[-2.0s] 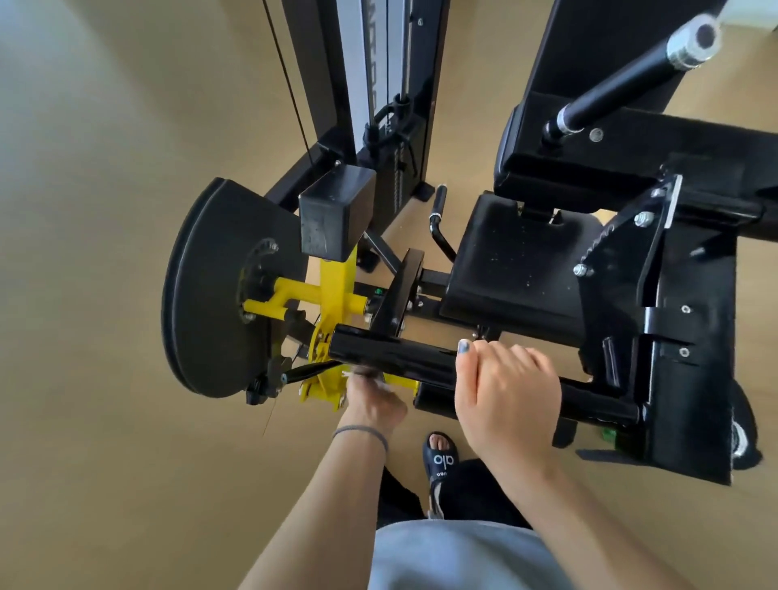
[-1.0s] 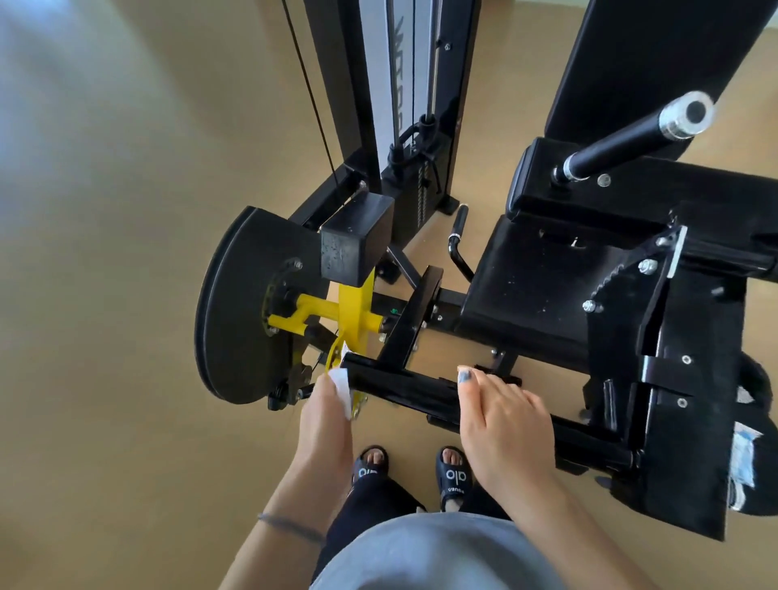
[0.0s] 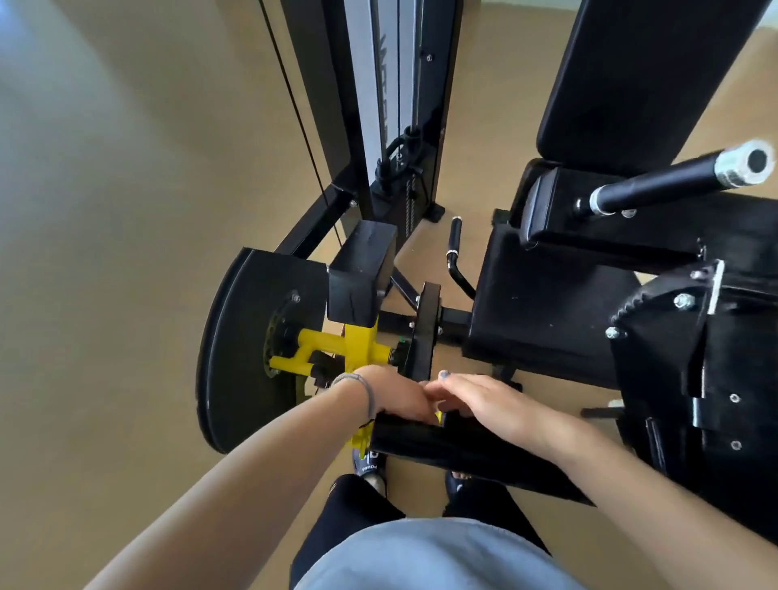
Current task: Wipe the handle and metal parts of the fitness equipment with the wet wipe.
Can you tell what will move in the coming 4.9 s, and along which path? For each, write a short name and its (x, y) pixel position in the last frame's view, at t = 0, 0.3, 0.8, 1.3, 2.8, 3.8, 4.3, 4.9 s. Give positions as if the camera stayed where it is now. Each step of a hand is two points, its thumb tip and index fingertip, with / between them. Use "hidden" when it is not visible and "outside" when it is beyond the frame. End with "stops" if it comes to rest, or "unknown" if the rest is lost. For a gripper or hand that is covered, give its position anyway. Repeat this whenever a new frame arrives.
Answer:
white wet wipe: (416, 421) (427, 414) (432, 416) (426, 418) (415, 347) (421, 307) (427, 281) (444, 304)
left hand: (436, 418)/(420, 414) (427, 420)/(423, 381) (437, 421)/(432, 353) (443, 408)/(425, 342) (409, 368)/(401, 369) (422, 337)/(410, 350) stops
right hand: (438, 372)/(413, 395) (415, 378)/(404, 396) (426, 381)/(428, 405) (424, 371)/(414, 384) (418, 356)/(404, 349) (417, 315)/(415, 308) (418, 282)/(423, 281) (429, 305)/(440, 303)

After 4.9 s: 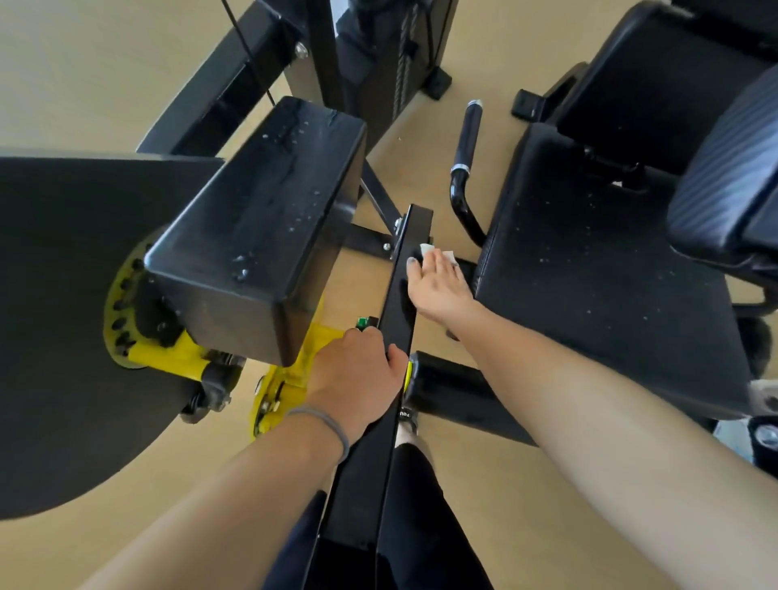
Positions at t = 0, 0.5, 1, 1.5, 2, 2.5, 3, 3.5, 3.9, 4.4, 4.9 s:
white wet wipe: (436, 255) (451, 261) (430, 261) (426, 326) (247, 225) (254, 132) (292, 93) (333, 126) (251, 227) (269, 287) (243, 286)
left hand: (392, 336)/(373, 350) (393, 335)/(374, 350) (393, 336)/(376, 349) (381, 357)/(362, 366) (285, 366)/(172, 313) (310, 305)/(196, 264) (305, 305)/(200, 244) (308, 306)/(191, 244) (256, 351)/(113, 179) (217, 329)/(203, 328) (232, 330)/(222, 304)
right hand: (413, 258)/(430, 250) (426, 261)/(452, 262) (409, 262)/(422, 259) (412, 318)/(415, 318) (279, 237)/(239, 188) (240, 169)/(249, 132) (283, 119)/(285, 100) (265, 165)/(293, 132) (204, 310)/(192, 234) (336, 233)/(304, 180) (278, 243)/(301, 193)

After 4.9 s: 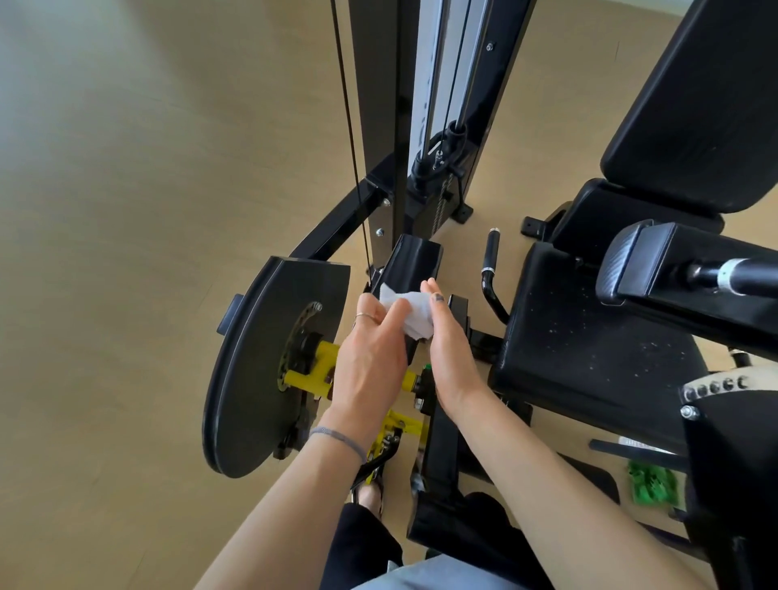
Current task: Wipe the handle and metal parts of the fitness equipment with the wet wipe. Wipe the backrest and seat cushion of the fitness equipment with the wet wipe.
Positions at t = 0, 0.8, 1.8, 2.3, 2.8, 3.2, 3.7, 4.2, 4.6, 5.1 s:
white wet wipe: (408, 311) (392, 357) (355, 349) (380, 330) (483, 314) (562, 317) (719, 423) outside outside outside
left hand: (400, 332)/(400, 318) (380, 348)/(382, 354) (372, 376)/(374, 353) (382, 346)/(381, 331) (480, 341)/(494, 328) (544, 332)/(547, 324) (742, 437)/(709, 434) outside outside outside
right hand: (431, 291)/(427, 276) (430, 295)/(428, 275) (424, 296)/(430, 274) (432, 292)/(436, 275) (530, 314)/(499, 312) (614, 305)/(569, 289) outside/(733, 391) outside outside outside

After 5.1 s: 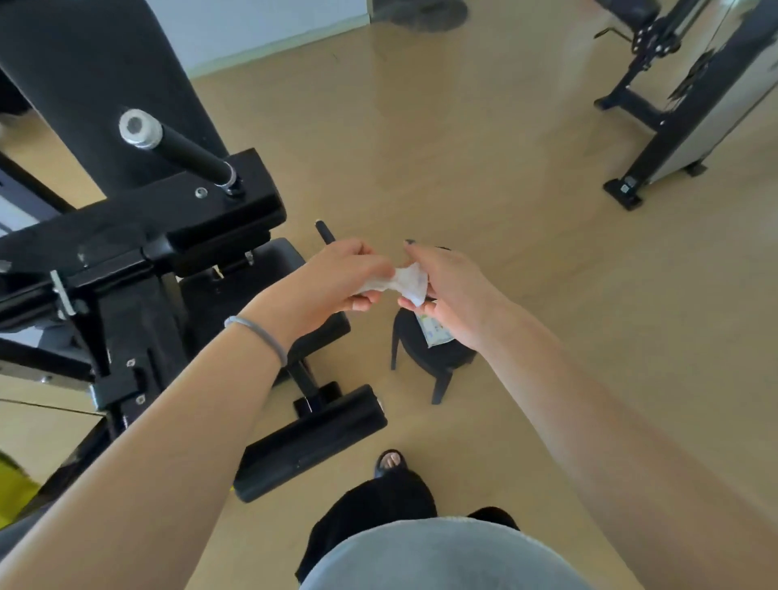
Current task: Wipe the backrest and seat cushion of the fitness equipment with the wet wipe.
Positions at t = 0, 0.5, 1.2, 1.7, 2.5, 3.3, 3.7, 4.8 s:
white wet wipe: (404, 283) (444, 200) (478, 141) (488, 50) (374, 26) (258, 41) (198, 74) (129, 181)
left hand: (382, 275)/(380, 271) (441, 195)/(430, 190) (458, 115)/(464, 140) (486, 26)/(484, 60) (371, 19)/(366, 34) (250, 41)/(245, 52) (172, 64)/(168, 81) (192, 153)/(201, 170)
right hand: (403, 251)/(400, 264) (436, 178)/(447, 195) (472, 97)/(465, 141) (459, 30)/(475, 48) (359, 8)/(359, 29) (235, 28)/(238, 41) (175, 69)/(185, 84) (147, 168)/(159, 205)

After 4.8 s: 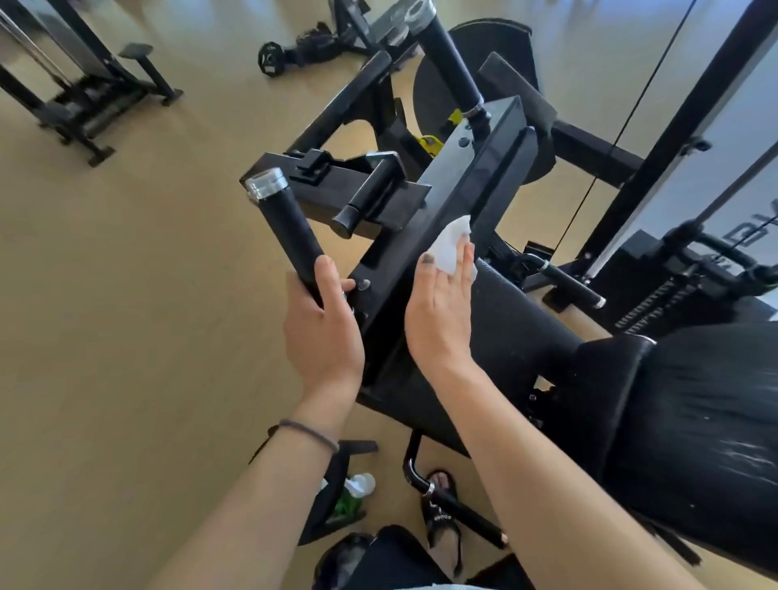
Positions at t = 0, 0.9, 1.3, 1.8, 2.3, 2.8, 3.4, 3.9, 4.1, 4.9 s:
white wet wipe: (451, 244) (442, 243) (456, 247) (506, 167) (541, 120) (538, 132) (538, 179) (510, 207) (522, 183) (468, 279)
left hand: (317, 259)/(333, 273) (339, 280)/(338, 275) (434, 168)/(421, 184) (440, 173)/(421, 192) (441, 172)/(422, 193) (437, 177)/(420, 195) stops
right hand: (429, 257)/(425, 262) (423, 254)/(446, 212) (444, 264)/(456, 223) (491, 169)/(510, 160) (529, 112)/(532, 120) (520, 125)/(518, 141) (533, 145)/(513, 171) (550, 157)/(486, 175) (563, 126)/(495, 155) (502, 214)/(439, 232)

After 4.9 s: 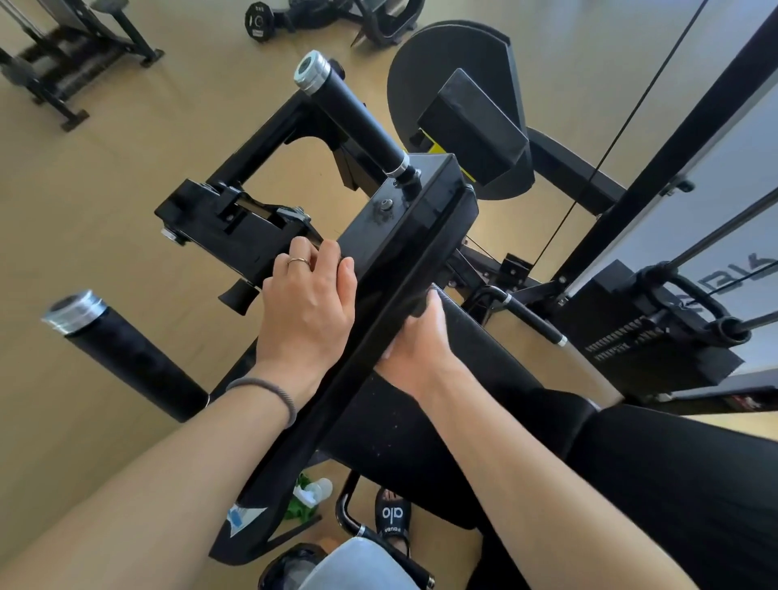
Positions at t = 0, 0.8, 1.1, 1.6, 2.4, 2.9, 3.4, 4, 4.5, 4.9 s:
white wet wipe: (389, 353) (390, 357) (390, 358) (397, 295) (451, 220) (473, 196) (337, 425) (294, 486) (251, 497) (279, 495)
left hand: (339, 259)/(326, 266) (340, 258)/(329, 263) (341, 258)/(329, 265) (340, 257)/(326, 265) (340, 256)/(330, 268) (340, 253)/(330, 269) (337, 253)/(327, 265) (289, 377)/(298, 347) (227, 431)/(247, 422) (228, 436)/(251, 421)
right hand: (431, 282)/(365, 294) (488, 219)/(426, 218) (406, 323)/(362, 317) (366, 313)/(413, 273) (431, 229)/(464, 205) (500, 176)/(450, 194) (369, 384)/(313, 381) (280, 479)/(299, 436) (301, 449)/(251, 428) (335, 457)/(271, 445)

